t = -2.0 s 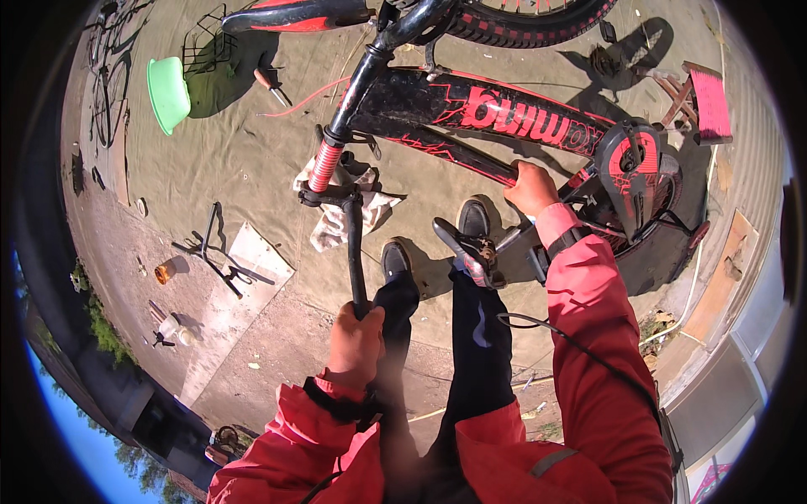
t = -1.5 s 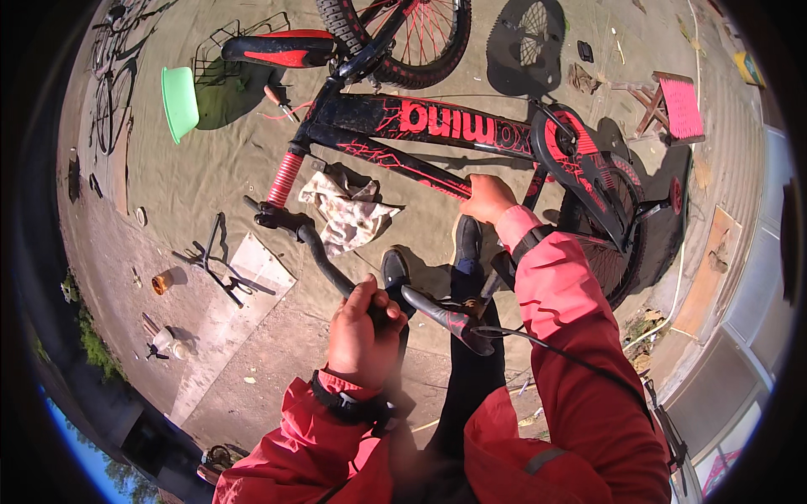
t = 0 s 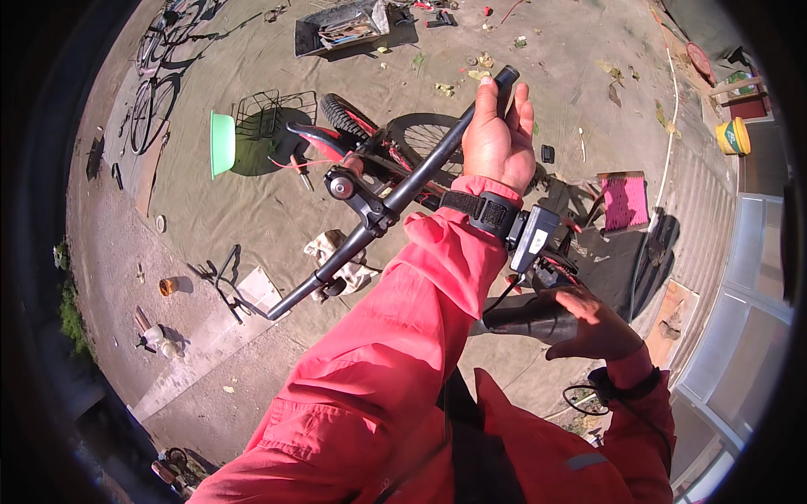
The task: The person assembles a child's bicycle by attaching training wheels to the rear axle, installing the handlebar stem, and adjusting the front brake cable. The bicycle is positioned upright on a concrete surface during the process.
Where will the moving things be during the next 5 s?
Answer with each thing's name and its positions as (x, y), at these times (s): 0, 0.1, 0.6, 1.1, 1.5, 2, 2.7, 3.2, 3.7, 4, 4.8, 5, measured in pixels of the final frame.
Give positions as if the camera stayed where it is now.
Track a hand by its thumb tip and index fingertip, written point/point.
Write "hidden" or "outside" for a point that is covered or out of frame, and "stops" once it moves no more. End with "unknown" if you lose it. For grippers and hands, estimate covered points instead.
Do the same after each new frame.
red and black child's bicycle: (422, 192) (425, 188) (478, 177) (481, 174) (483, 171) (486, 168) (536, 144) (578, 131) (581, 132) (582, 128) (568, 125) (568, 119)
left hand: (481, 81)/(497, 83) (495, 81)/(512, 86) (396, 236)/(374, 204) (407, 235)/(384, 214) (408, 234)/(387, 201) (434, 197)/(413, 195) (491, 124)/(464, 118) (552, 77)/(536, 64) (569, 85)/(565, 73) (544, 62)/(535, 48) (510, 40)/(510, 32) (509, 41)/(514, 35)
right hand: (545, 350)/(545, 287) (535, 350)/(543, 293) (562, 281)/(572, 247) (569, 281)/(576, 245) (606, 245)/(613, 239) (608, 255)/(599, 253) (625, 272)/(612, 273) (615, 284)/(599, 279) (608, 288)/(593, 278) (607, 289)/(590, 277) (602, 294)/(604, 315) (590, 262)/(605, 277)

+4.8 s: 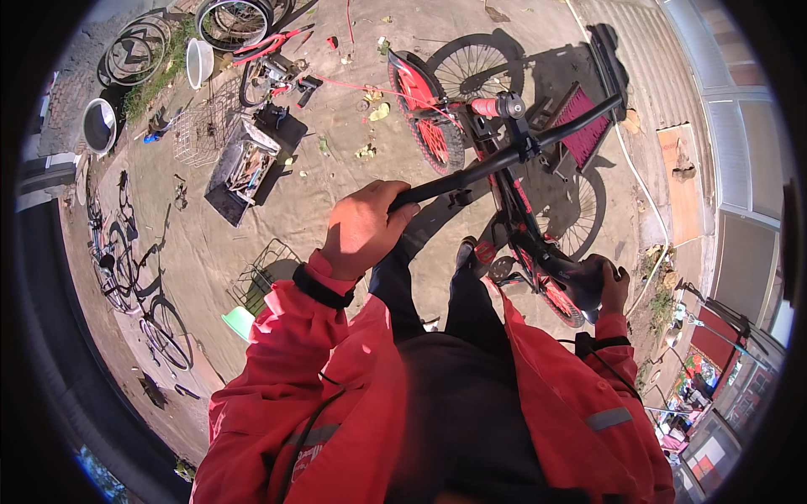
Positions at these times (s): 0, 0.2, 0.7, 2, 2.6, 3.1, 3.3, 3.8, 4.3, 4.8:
left hand: (414, 210)/(405, 191) (415, 213)/(411, 192) (416, 217)/(411, 194) (404, 200)/(398, 190) (343, 192)/(363, 203) (374, 249)/(373, 252) (376, 246)/(376, 249) (375, 245)/(374, 249) (372, 235)/(373, 247) (365, 231)/(373, 244)
right hand: (606, 262)/(617, 265) (583, 259)/(602, 254) (557, 257)/(567, 255) stops

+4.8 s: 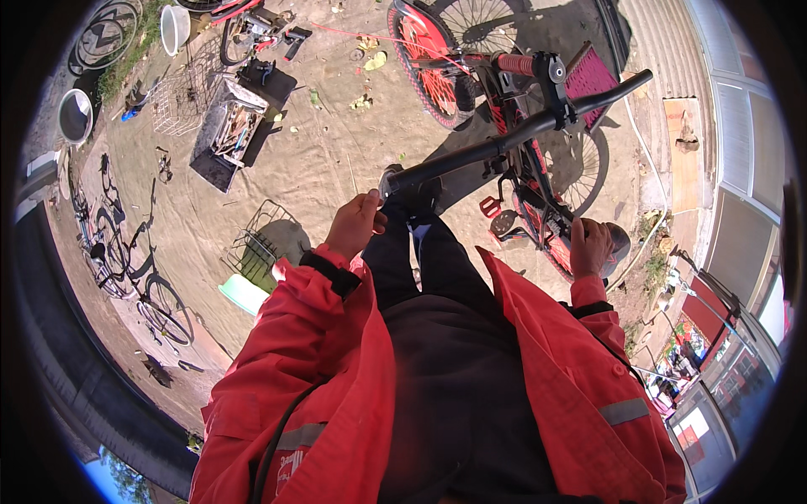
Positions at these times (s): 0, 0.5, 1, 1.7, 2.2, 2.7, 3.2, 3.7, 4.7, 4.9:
red and black child's bicycle: (520, 141) (519, 141) (519, 140) (514, 130) (513, 123) (513, 129) (516, 123) (499, 133) (510, 121) (510, 121)
left hand: (372, 193)/(380, 206) (372, 192)/(380, 206) (372, 192)/(379, 207) (360, 184)/(363, 195) (327, 136)/(330, 143) (338, 27)/(337, 31) (422, 7)/(422, 9) (453, 46)/(451, 46) (255, 26)/(252, 29) (240, 36)/(239, 39)
right hand: (575, 222)/(579, 222) (573, 221)/(579, 222) (573, 220)/(577, 222) (570, 220)/(577, 220) (576, 227)/(589, 222) (451, 236)/(459, 230) (364, 218)/(360, 218) (416, 95)/(421, 99) (368, 144)/(363, 146) (369, 153)/(364, 156)

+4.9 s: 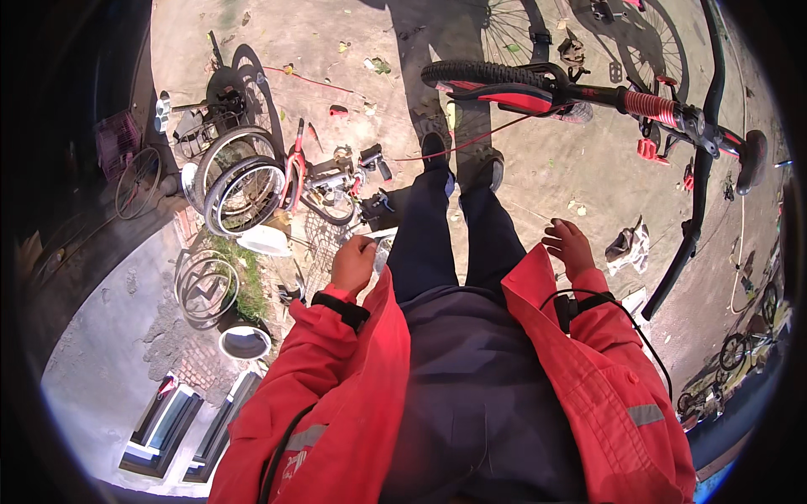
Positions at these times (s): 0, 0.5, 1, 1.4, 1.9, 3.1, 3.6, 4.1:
red and black child's bicycle: (624, 103) (624, 103) (624, 103) (624, 103) (624, 103) (629, 111) (615, 114) (603, 113)
left hand: (371, 244)/(369, 242) (324, 180)/(323, 180) (288, 91)/(291, 93) (296, 60)/(297, 63) outside outside unknown
right hand: (558, 222)/(551, 221) (538, 217)/(532, 218) (468, 204)/(465, 202) (460, 206)/(457, 202) (386, 148)/(391, 149) (647, 284)/(657, 307) (636, 288)/(639, 302) (632, 297)/(636, 311)

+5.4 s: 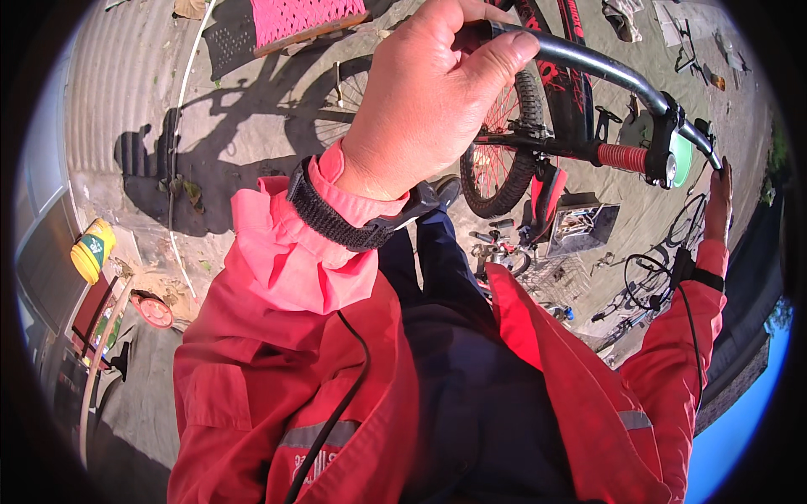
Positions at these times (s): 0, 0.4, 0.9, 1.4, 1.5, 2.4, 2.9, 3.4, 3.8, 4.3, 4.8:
red and black child's bicycle: (574, 101) (568, 100) (581, 104) (572, 104) (570, 103) (576, 104) (573, 97) (589, 82) (567, 77) stops
left hand: (525, 45)/(512, 19) (509, 63)/(494, 41) (493, 56)/(479, 34) (468, 39)/(459, 27) (462, 35)/(454, 25) (452, 23)/(447, 15) (445, 15)/(434, 9) (643, 189)/(670, 156) (464, 195)/(475, 170) (430, 223)/(430, 203) (425, 222)/(426, 203)
right hand: (717, 170)/(723, 157) (717, 171)/(723, 156) (710, 169)/(719, 153) (687, 181)/(705, 168) (662, 181)/(675, 157) (622, 139)/(627, 134) (615, 137)/(621, 133) (636, 141)/(627, 121) (594, 127)/(601, 114) (605, 120)/(611, 114) (598, 118)/(604, 116)

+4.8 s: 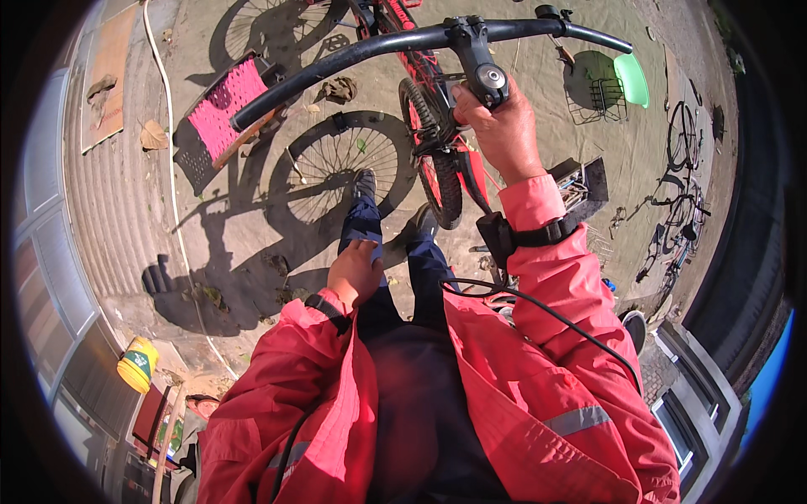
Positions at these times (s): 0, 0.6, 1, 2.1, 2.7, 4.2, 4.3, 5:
left hand: (376, 261)/(373, 244) (375, 259)/(371, 243) (374, 260)/(370, 243) (366, 251)/(362, 235) (349, 227)/(340, 215) (311, 235)/(304, 225) (292, 218)/(290, 212) (254, 125)/(272, 134)
right hand: (454, 93)/(469, 86) (453, 100)/(464, 86) (449, 109)/(463, 104) (502, 64)/(482, 59) (511, 118)/(501, 107) (423, 256)/(407, 248) (410, 252)/(398, 246) (342, 256)/(346, 257)

